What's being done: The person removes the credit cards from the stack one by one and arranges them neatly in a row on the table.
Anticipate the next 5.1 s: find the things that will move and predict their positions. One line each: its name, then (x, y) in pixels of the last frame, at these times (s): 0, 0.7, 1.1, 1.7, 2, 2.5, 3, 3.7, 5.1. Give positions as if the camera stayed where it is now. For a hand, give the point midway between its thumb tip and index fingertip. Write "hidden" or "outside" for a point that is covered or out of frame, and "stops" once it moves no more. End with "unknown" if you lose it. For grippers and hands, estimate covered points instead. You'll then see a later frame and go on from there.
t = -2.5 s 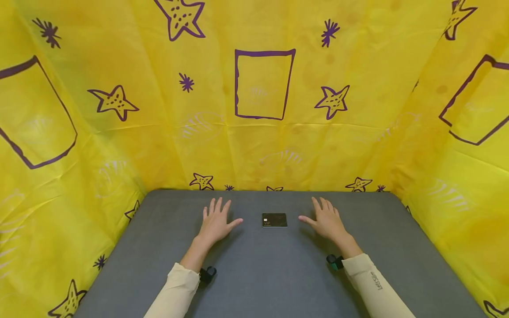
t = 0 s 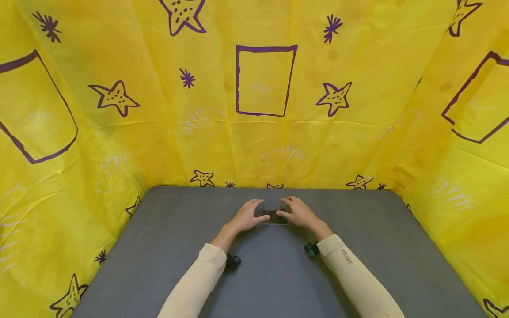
black credit card: (274, 216) (274, 216) (273, 217) (272, 216) (272, 215) (269, 215) (261, 217) (245, 221) (196, 235)
left hand: (264, 210) (268, 217) (268, 221) (267, 221) (267, 220) (264, 220) (254, 221) (236, 226) (186, 240)
right hand: (276, 207) (274, 219) (275, 222) (275, 221) (275, 221) (273, 221) (265, 223) (248, 228) (199, 242)

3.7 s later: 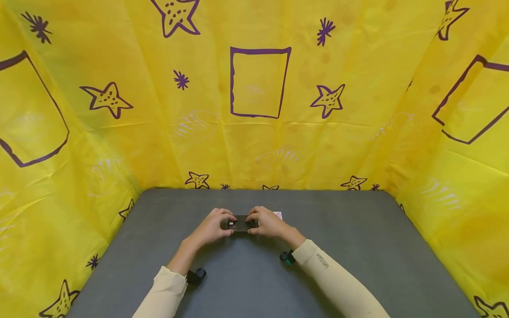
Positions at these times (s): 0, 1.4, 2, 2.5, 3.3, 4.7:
black credit card: (240, 223) (191, 237) (178, 247) stops
left hand: (231, 228) (180, 243) (170, 253) (169, 256) (169, 257) (180, 238)
right hand: (244, 230) (193, 244) (180, 254) (179, 256) (179, 258) (199, 240)

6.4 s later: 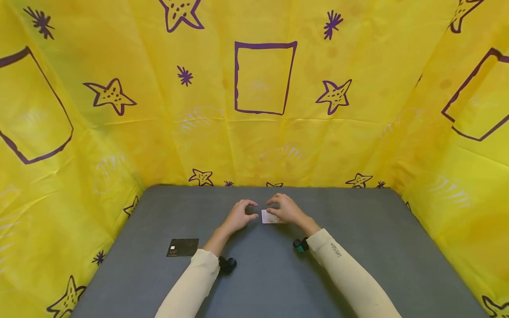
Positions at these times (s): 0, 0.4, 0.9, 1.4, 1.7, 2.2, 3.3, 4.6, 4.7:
left hand: (254, 212) (263, 214) (267, 219) (267, 221) (267, 220) (266, 220) (265, 219) (260, 220) (259, 220)
right hand: (264, 210) (273, 212) (275, 220) (275, 221) (275, 220) (275, 220) (275, 220) stops

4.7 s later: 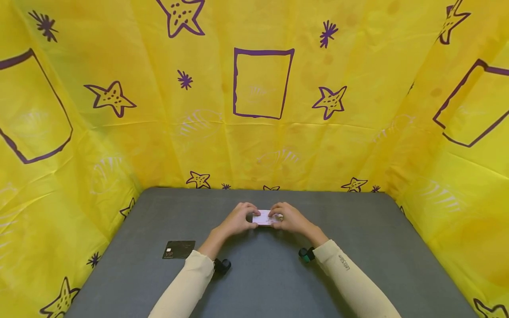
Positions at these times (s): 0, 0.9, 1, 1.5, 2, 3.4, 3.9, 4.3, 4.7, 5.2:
pale pink credit card: (265, 216) (250, 223) (248, 223) (239, 226) (227, 226) (210, 241) (209, 246) stops
left hand: (256, 222) (239, 229) (237, 230) (227, 233) (215, 233) (198, 248) (197, 253) stops
right hand: (268, 223) (251, 230) (250, 230) (241, 234) (229, 233) (212, 247) (211, 252) (209, 254) stops

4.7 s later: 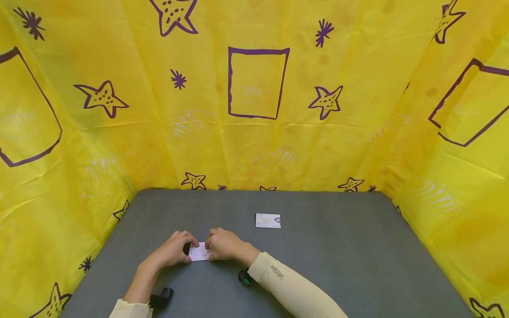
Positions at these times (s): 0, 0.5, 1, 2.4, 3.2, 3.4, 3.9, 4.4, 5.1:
left hand: (189, 258) (189, 258) (189, 257) (228, 226) (257, 224) stops
right hand: (204, 257) (203, 258) (203, 257) (253, 221) (267, 225) stops

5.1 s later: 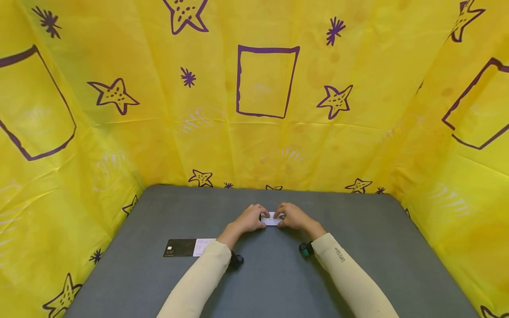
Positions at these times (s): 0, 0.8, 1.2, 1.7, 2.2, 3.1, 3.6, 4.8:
white credit card with dark emblem: (272, 218) (273, 217) (274, 218) (273, 218) (272, 218) (267, 220) (263, 222) (257, 226)
left hand: (265, 223) (266, 222) (265, 223) (264, 223) (263, 223) (257, 226) (253, 228) (246, 232)
right hand: (274, 225) (274, 223) (274, 224) (275, 223) (275, 224) (269, 227) (266, 229) (259, 233)

